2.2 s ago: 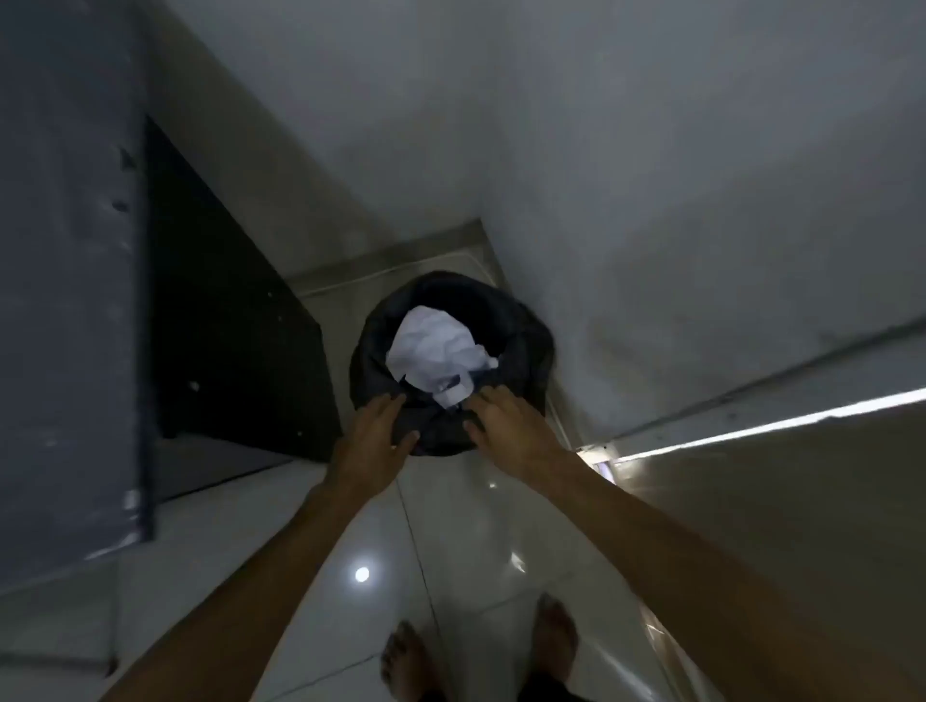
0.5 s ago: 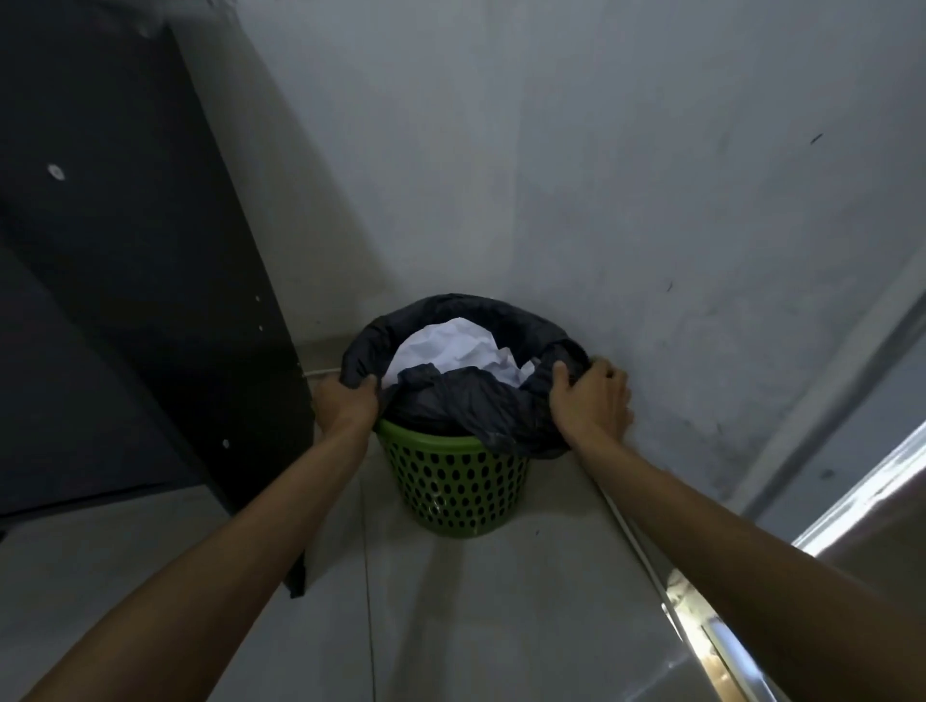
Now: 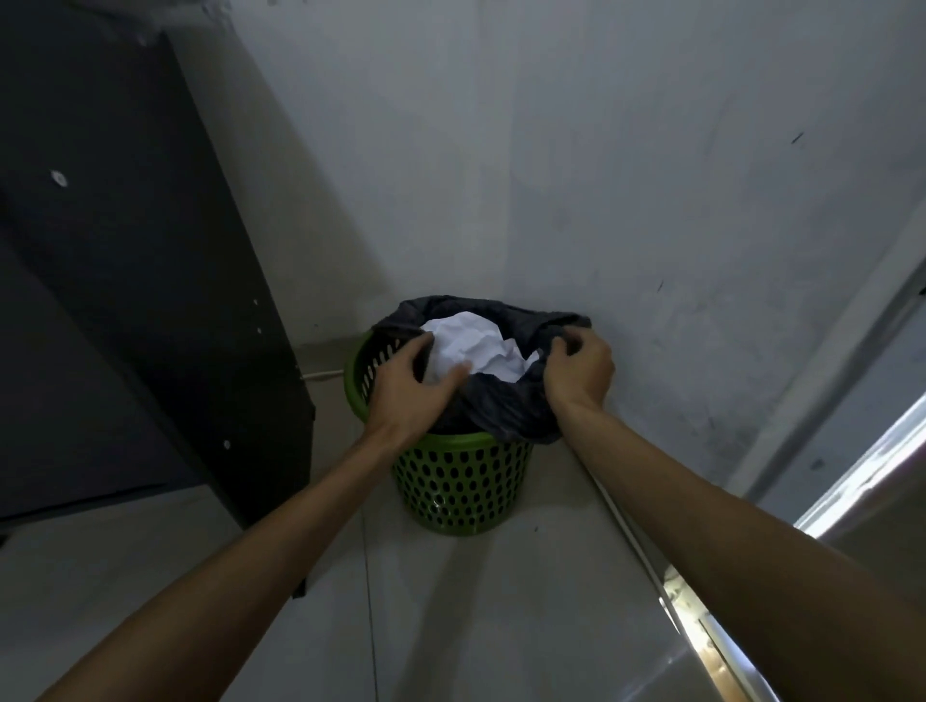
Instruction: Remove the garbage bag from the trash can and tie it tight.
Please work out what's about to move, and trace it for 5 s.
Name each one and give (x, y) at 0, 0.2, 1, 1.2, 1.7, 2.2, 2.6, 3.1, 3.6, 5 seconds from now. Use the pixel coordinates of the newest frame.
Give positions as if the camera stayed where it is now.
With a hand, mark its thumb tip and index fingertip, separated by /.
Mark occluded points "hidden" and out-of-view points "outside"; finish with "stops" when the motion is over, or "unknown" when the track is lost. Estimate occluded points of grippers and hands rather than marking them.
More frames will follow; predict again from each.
black garbage bag: (485, 369) (467, 367) (456, 372) (459, 373) (458, 381) (455, 390) (452, 381) (465, 370) (450, 391) (460, 400)
left hand: (462, 364)/(432, 332) (473, 389)/(446, 344) (417, 324)/(418, 326) (423, 349)/(426, 332) (440, 376)/(422, 402) (432, 411)/(437, 415) (395, 375)/(420, 373) (400, 402)/(386, 400) (376, 366)/(395, 353) (423, 322)/(449, 338)
right hand: (564, 342)/(560, 333) (506, 336)/(492, 334) (497, 332)/(513, 337) (499, 332)/(492, 339) (451, 392)/(492, 400) (459, 426)/(463, 437) (483, 422)/(477, 389) (534, 326)/(548, 330) (485, 380)/(514, 332) (424, 405)/(454, 363)

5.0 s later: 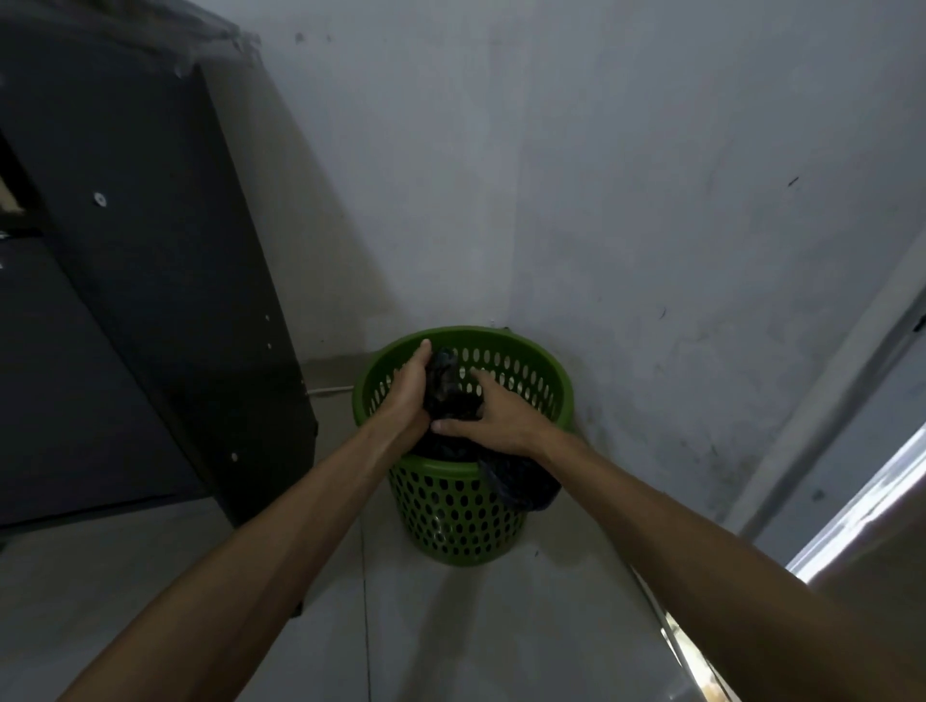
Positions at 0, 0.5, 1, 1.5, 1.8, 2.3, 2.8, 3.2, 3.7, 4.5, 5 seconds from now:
black garbage bag: (466, 420) (481, 431) (457, 410) (480, 391) (472, 407) (450, 422) (463, 416) (461, 426) (465, 424) stops
left hand: (433, 342)/(456, 359) (487, 398)/(489, 384) (420, 362)/(430, 365) (474, 376)/(463, 364) (487, 395)/(488, 372) (398, 343)/(411, 361) (436, 371)/(447, 375) (427, 360)/(437, 372) (440, 380)/(455, 376) (423, 381)/(426, 377) (455, 382)/(445, 387)
right hand: (432, 425)/(461, 383) (469, 390)/(457, 400) (495, 431)/(498, 370) (519, 328)/(535, 345) (461, 341)/(513, 335) (487, 417)/(499, 423) (487, 378)/(500, 375) (483, 389)/(469, 369) (478, 368)/(491, 365) (495, 356)/(493, 367) (471, 371)/(479, 357)

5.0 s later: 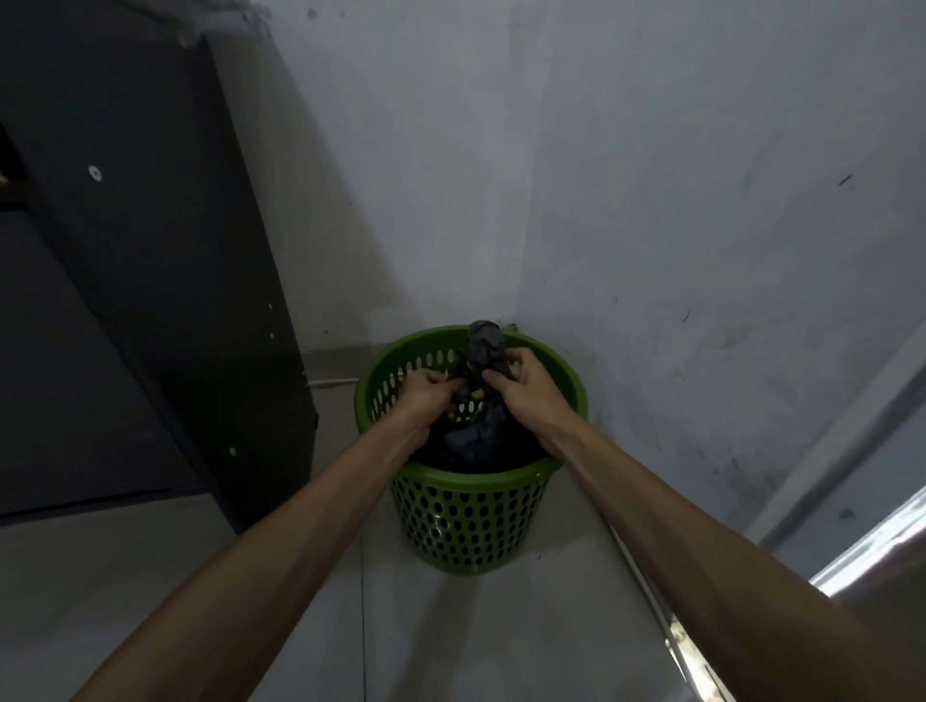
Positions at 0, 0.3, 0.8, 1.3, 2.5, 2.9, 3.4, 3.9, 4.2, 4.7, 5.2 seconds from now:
black garbage bag: (477, 427) (476, 426) (476, 426) (478, 427) (479, 430) (471, 440) (486, 447) (500, 455) (496, 457) (498, 447) (481, 444)
left hand: (463, 380)/(452, 385) (462, 382)/(477, 384) (474, 366)/(488, 369) (454, 375)/(469, 379) (478, 419)/(463, 354) (465, 414)/(467, 377) (456, 434)/(460, 395) (481, 427)/(467, 413) (468, 435)/(467, 421) (473, 428)/(481, 394) (449, 391)/(464, 398)
right hand: (481, 370)/(489, 356) (475, 374)/(486, 356) (489, 360)/(499, 355) (493, 378)/(489, 379) (493, 385)/(492, 387) (466, 416)/(464, 408) (476, 419)/(474, 430) (482, 436)/(484, 445) (486, 431)/(490, 432) (493, 407)/(473, 419) (505, 410)/(482, 409)

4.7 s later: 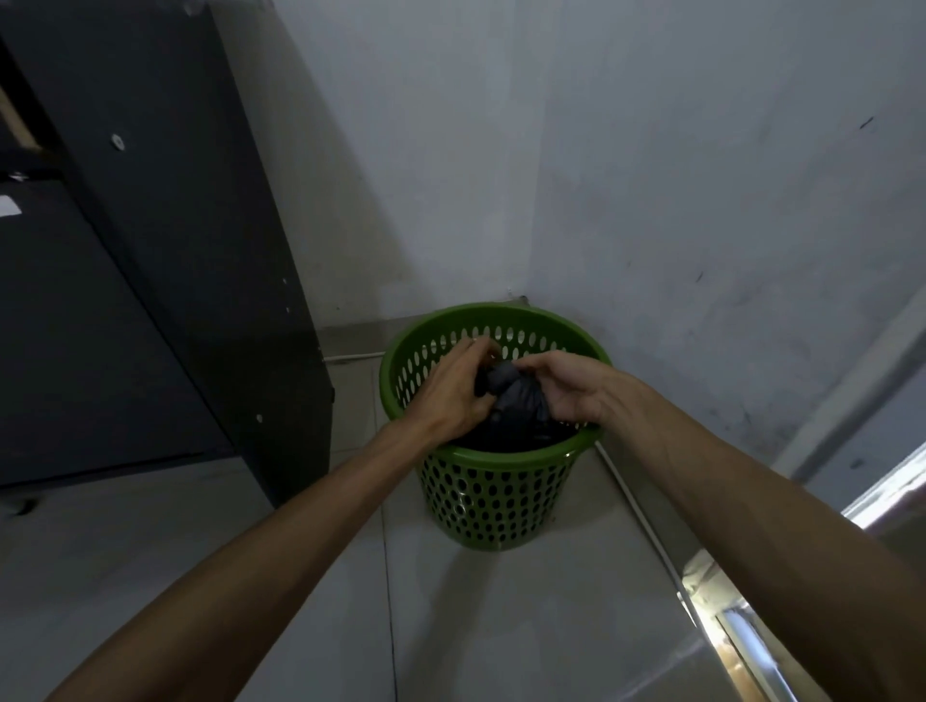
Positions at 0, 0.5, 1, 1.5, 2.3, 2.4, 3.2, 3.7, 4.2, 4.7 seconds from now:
black garbage bag: (514, 408) (498, 406) (494, 401) (484, 421) (506, 409) (502, 408) (492, 404) (501, 397) (476, 398) (482, 416)
left hand: (489, 391)/(496, 358) (465, 355)/(480, 362) (434, 352)/(447, 366) (488, 378)/(482, 374) (461, 381)/(426, 410) (456, 385)/(423, 414) (445, 326)/(465, 343) (436, 325)/(450, 342) (455, 363)/(473, 350) (478, 390)/(466, 375)
right hand: (508, 370)/(489, 382) (520, 372)/(497, 373) (513, 362)/(498, 363) (477, 395)/(489, 399) (517, 362)/(537, 362) (518, 362)/(538, 360) (497, 355)/(514, 349) (520, 340)/(537, 339) (466, 425)/(483, 351) (495, 411)/(486, 373)

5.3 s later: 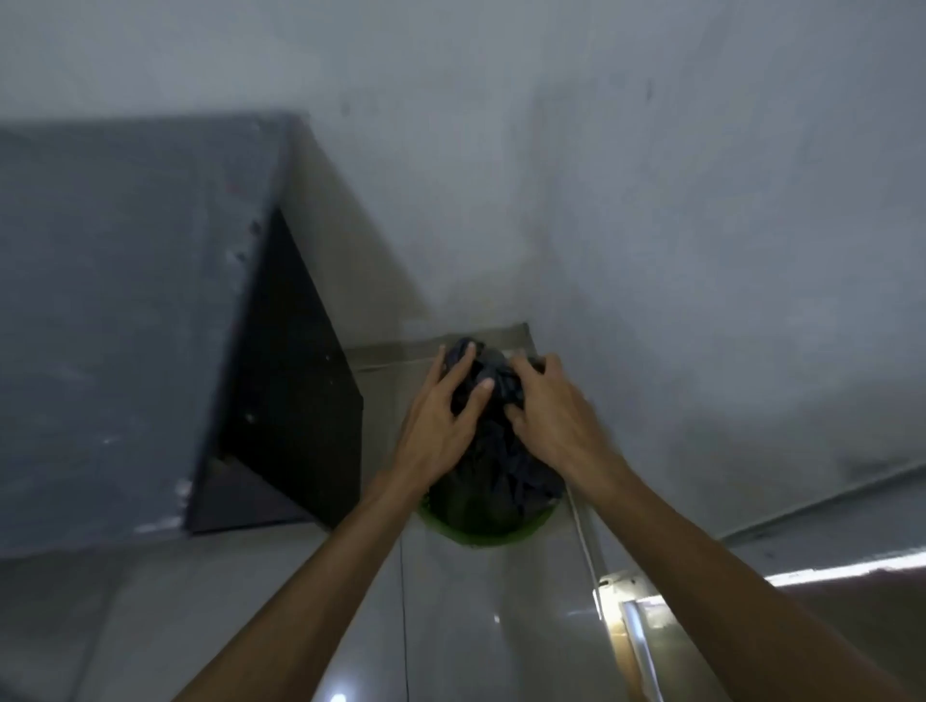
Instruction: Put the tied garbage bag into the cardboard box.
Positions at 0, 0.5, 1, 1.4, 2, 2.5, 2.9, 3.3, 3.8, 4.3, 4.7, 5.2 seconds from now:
black garbage bag: (495, 441) hidden hidden hidden hidden hidden hidden outside outside outside outside outside

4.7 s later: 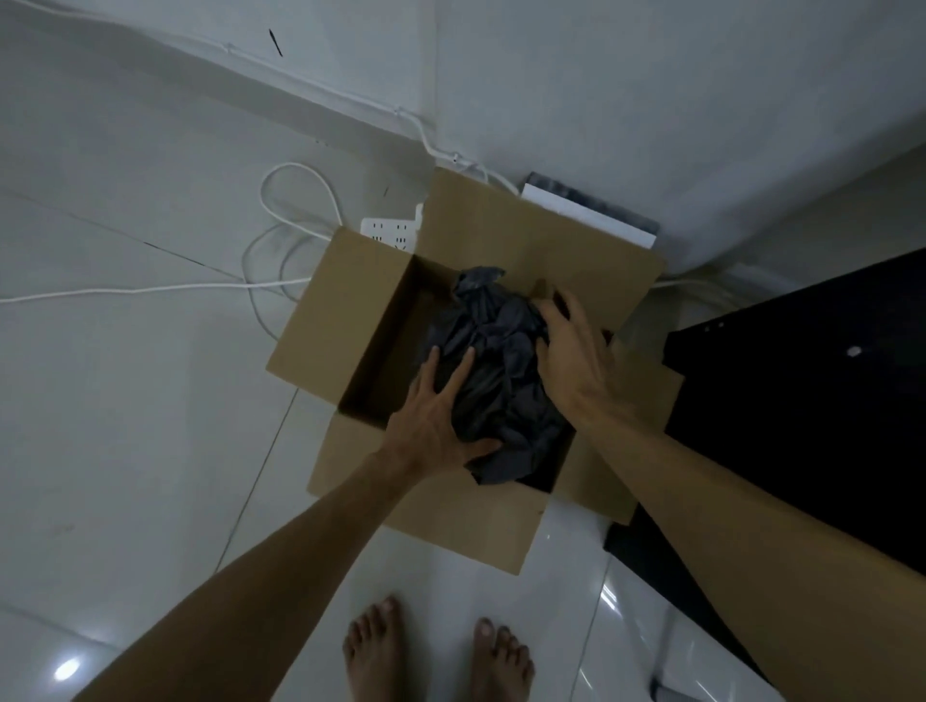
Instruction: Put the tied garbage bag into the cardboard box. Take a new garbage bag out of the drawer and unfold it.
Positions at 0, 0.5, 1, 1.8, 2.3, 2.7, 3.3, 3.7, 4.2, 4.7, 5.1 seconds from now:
black garbage bag: (499, 376) (488, 386) (493, 384) (523, 405) (523, 405) hidden hidden hidden hidden hidden hidden
left hand: (504, 447)/(470, 347) (483, 427)/(448, 355) (480, 428)/(449, 353) unknown
right hand: (540, 331)/(532, 297) (508, 411)/(512, 333) (532, 391)/(539, 337) unknown

